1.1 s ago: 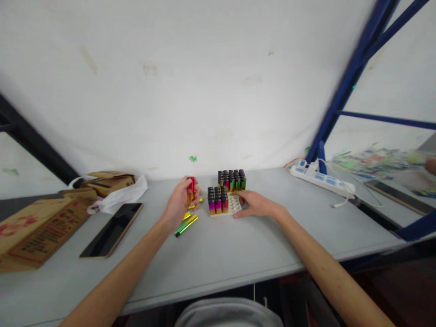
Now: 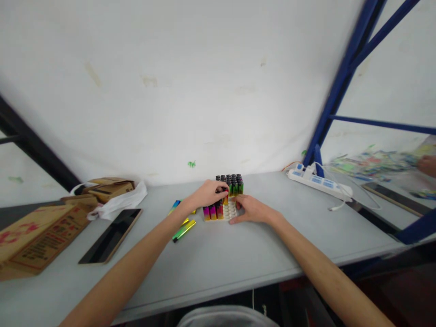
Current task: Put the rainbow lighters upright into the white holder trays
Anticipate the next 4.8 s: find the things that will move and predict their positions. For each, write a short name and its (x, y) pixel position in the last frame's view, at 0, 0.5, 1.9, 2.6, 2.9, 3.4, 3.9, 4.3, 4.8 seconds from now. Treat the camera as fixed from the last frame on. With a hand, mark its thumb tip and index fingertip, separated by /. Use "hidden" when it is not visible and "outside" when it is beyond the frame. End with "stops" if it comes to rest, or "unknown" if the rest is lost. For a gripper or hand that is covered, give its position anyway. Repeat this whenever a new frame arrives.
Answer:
blue and gold lighter: (174, 207) (174, 207) (181, 202) (185, 200) (216, 188) (225, 199) stops
left hand: (228, 193)/(230, 193) (232, 193)/(226, 202) (184, 190)/(185, 205) (189, 187)/(193, 199) (222, 182)/(222, 183) (228, 197)/(228, 196) (229, 196)/(228, 197) (213, 187)/(213, 188) (196, 201)/(194, 203)

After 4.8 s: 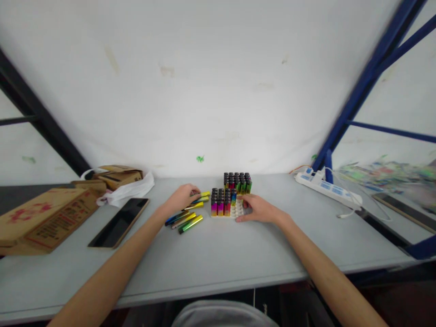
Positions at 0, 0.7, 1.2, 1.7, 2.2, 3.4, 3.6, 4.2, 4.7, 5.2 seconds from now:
green and gold lighter: (204, 194) (182, 184) (190, 190) (189, 191) (193, 189) (232, 204) stops
left hand: (202, 195)/(200, 198) (183, 171)/(183, 178) (194, 180)/(191, 197) (194, 185)/(190, 197) (197, 184)/(195, 194) (236, 201)/(235, 200) (237, 201)/(235, 200) (210, 189)/(212, 182) (193, 201)/(188, 201) (201, 203)/(201, 198)

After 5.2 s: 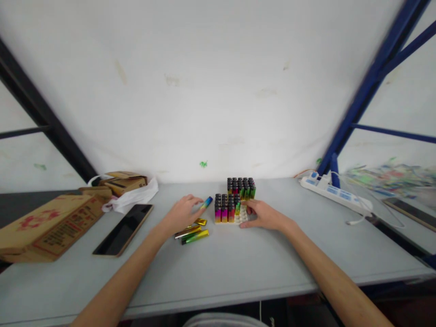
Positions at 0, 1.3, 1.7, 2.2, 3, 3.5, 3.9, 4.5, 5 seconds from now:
blue and gold lighter: (206, 204) (200, 202) (199, 203) (200, 203) (214, 193) (239, 211) stops
left hand: (206, 208)/(206, 204) (203, 191)/(204, 208) (203, 194)/(203, 209) (202, 196)/(203, 208) (220, 193)/(219, 196) (244, 209)/(245, 207) (245, 211)/(246, 208) (210, 210)/(212, 193) (178, 229)/(175, 226)

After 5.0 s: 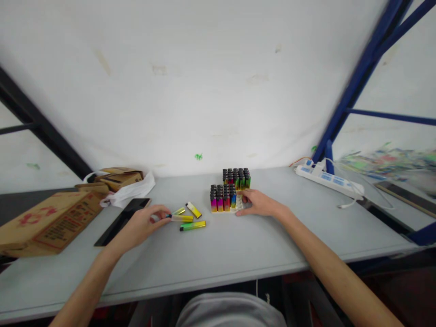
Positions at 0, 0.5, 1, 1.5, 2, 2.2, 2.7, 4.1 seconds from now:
blue and gold lighter: (175, 213) (172, 215) (165, 197) (202, 190) (200, 191) (210, 190) (232, 201) (233, 203)
left hand: (175, 220)/(173, 218) (169, 221)/(172, 213) (169, 185)/(170, 185) (213, 182)/(206, 196) (209, 186)/(204, 198) (218, 189)/(213, 197) (238, 194)/(240, 195) (177, 220)/(177, 214)

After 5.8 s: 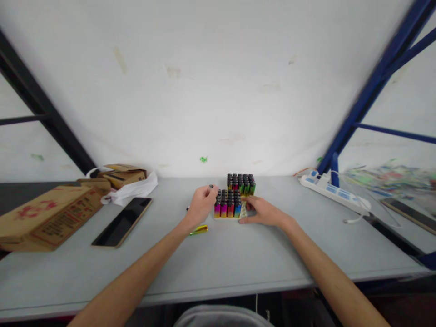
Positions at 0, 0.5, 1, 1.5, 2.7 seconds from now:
silver and gold lighter: hidden (209, 184) (244, 184) (243, 196) (239, 198)

